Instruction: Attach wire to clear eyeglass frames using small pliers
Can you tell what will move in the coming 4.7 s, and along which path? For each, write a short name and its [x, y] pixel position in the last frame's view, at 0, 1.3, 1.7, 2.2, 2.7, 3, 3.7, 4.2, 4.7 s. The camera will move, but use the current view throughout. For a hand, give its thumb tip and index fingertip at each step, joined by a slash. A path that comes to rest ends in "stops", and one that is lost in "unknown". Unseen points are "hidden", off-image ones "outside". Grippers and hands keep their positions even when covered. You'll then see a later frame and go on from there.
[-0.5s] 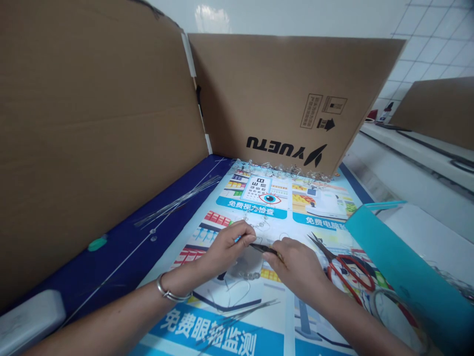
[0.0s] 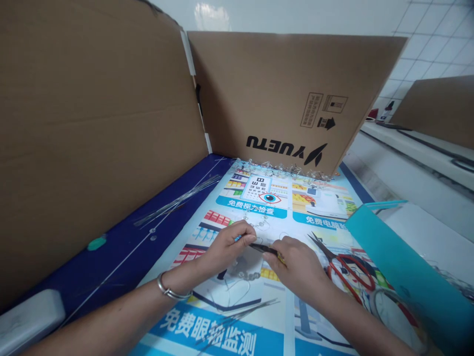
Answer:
small black pliers: [267, 249] [273, 245] [273, 250] [268, 254] [267, 255] [275, 243] [265, 257] [273, 248] [273, 247]
clear beaded wire frame: [248, 259] [254, 241] [249, 251] [242, 255] [239, 256] [244, 245] [245, 249] stops
left hand: [255, 235]/[254, 243] [248, 226]/[248, 232] [245, 227]/[245, 234] [242, 227]/[240, 235] [241, 229]/[239, 235] [242, 216]/[241, 226] [240, 219]/[240, 228] stops
right hand: [268, 253]/[275, 257] [272, 252]/[276, 252] [273, 257]/[272, 254] [269, 260]/[268, 255] [268, 261]/[267, 256] [274, 249]/[275, 255] [260, 264]/[263, 258] [265, 255]/[268, 257] [264, 255]/[266, 253]

